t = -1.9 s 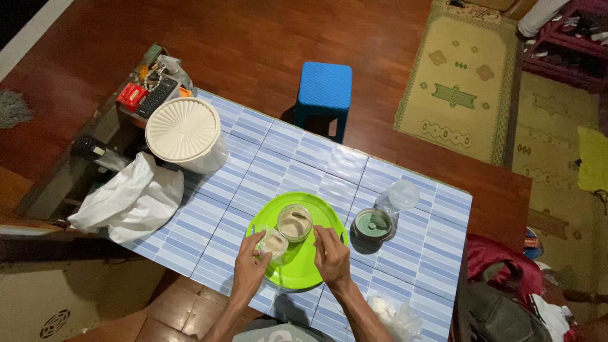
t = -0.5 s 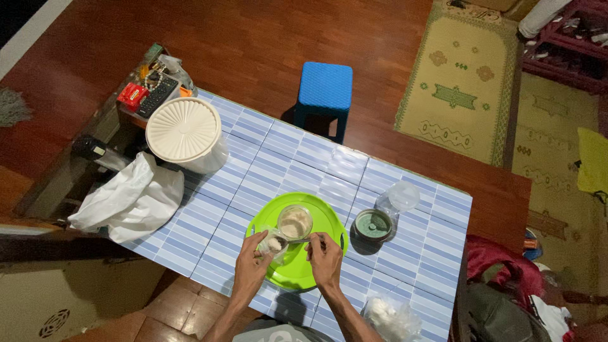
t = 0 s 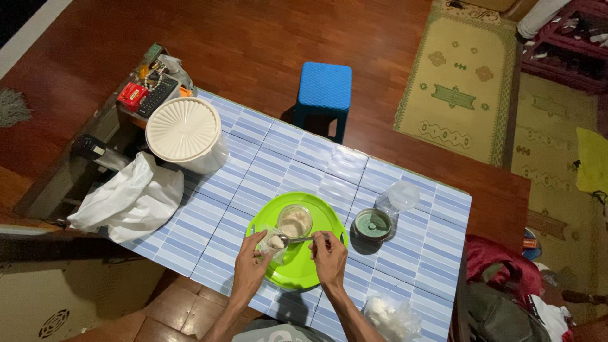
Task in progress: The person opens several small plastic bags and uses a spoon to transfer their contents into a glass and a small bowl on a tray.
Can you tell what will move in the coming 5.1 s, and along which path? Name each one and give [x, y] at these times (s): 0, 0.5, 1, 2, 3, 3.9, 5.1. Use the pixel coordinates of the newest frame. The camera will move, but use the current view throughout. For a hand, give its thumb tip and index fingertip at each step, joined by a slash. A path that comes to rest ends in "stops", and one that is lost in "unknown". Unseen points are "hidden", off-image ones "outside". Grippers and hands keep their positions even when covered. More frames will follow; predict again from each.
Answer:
metal spoon: [298, 239] [303, 237] [308, 222] [282, 243] [298, 241] [304, 240] [281, 241]
right hand: [317, 234]/[312, 237] [323, 233]/[317, 234] [324, 228]/[323, 221] [286, 251]/[285, 243] [317, 238]/[311, 241] [324, 237]/[318, 238] [288, 257]/[285, 246]

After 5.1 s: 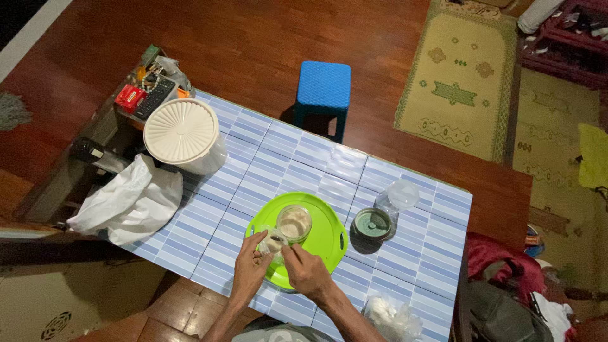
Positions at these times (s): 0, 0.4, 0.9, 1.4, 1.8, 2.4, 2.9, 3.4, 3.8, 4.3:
metal spoon: [281, 243] [283, 247] [294, 245] [295, 244] [296, 243] [301, 243] [316, 224] [297, 233] [279, 243] [289, 244]
right hand: [288, 259]/[285, 248] [285, 249]/[287, 245] [309, 239]/[305, 242] [312, 239]/[307, 244] [312, 239]/[308, 242] [321, 239]/[315, 241] [331, 227]/[327, 226] [310, 247]/[310, 239] [280, 256]/[280, 246] [302, 241]/[299, 241]

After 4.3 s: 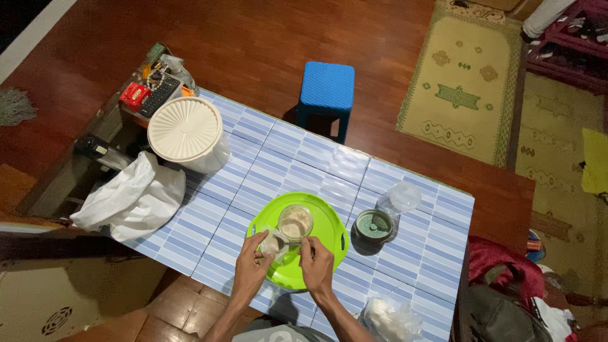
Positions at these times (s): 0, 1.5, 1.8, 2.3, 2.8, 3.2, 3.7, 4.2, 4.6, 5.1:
metal spoon: [291, 243] [321, 225] [305, 225] [281, 249] [288, 245] [296, 243] [301, 243] [319, 227] [306, 228] [281, 243]
right hand: [303, 241]/[300, 241] [337, 227]/[332, 227] [313, 244]/[310, 229] [288, 268]/[284, 253] [294, 246]/[294, 244] [310, 240]/[306, 242] [320, 240]/[314, 243] [337, 228]/[329, 228] [313, 248]/[311, 234] [283, 254]/[284, 247]

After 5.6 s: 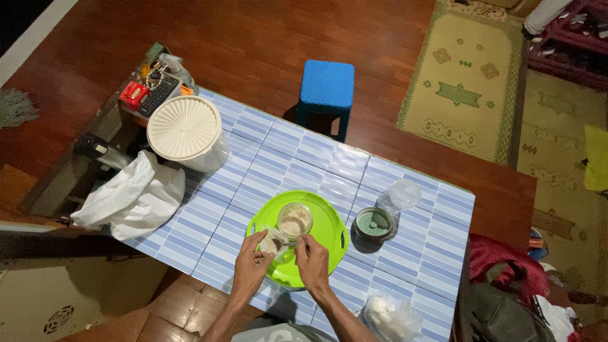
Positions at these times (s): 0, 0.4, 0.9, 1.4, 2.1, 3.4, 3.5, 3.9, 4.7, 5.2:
metal spoon: [288, 245] [297, 241] [300, 241] [317, 229] [304, 226] [295, 242] [296, 242] [299, 243] [314, 222] [297, 238]
right hand: [299, 239]/[296, 239] [311, 237]/[307, 239] [317, 238]/[313, 240] [336, 230]/[329, 230] [314, 248]/[310, 233] [308, 239]/[303, 241] [311, 240]/[306, 242] [317, 240]/[311, 242] [326, 230]/[325, 225] [313, 248]/[312, 237]

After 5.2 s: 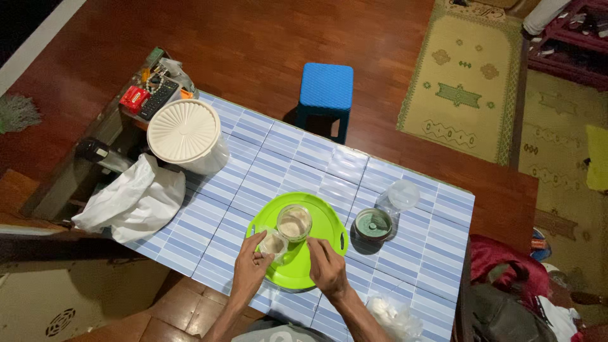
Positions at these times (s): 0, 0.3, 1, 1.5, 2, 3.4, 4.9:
metal spoon: [296, 238] [281, 245] [289, 244] [298, 243] [300, 242] [295, 235] [281, 249]
right hand: [312, 248]/[311, 238] [289, 263]/[285, 251] [299, 241]/[298, 240] [312, 240]/[308, 242] [317, 240]/[312, 242] [309, 254]/[307, 243] [287, 247]/[288, 245]

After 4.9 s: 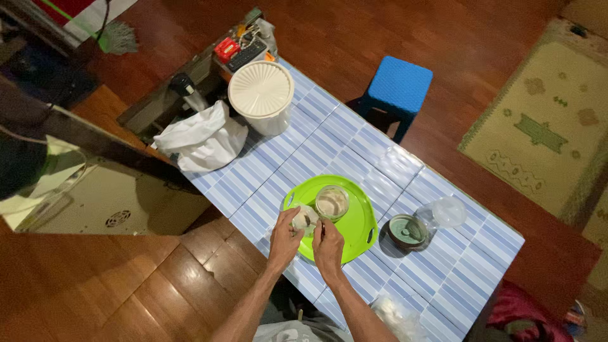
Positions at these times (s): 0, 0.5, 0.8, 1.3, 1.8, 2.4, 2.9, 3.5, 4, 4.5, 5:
metal spoon: [313, 223] [311, 220] [311, 220] [316, 222] [321, 220] [323, 218] [328, 219] [334, 220] [350, 209] [351, 205] [347, 202]
left hand: [302, 231]/[299, 207] [300, 230]/[296, 207] [300, 230]/[295, 206] [299, 230]/[294, 206] [299, 229]/[294, 205] [300, 220]/[299, 199] [299, 221]/[300, 199] [294, 212]/[297, 199] [299, 216]/[298, 202] stops
right hand: [318, 223]/[319, 222] [318, 221]/[318, 222] [319, 221]/[317, 220] [326, 222]/[323, 222] [334, 220]/[330, 221] [335, 221]/[332, 219] [346, 221]/[339, 222] [355, 222]/[347, 222] [367, 215]/[360, 213] [362, 213]/[358, 210] [357, 216]/[356, 211]

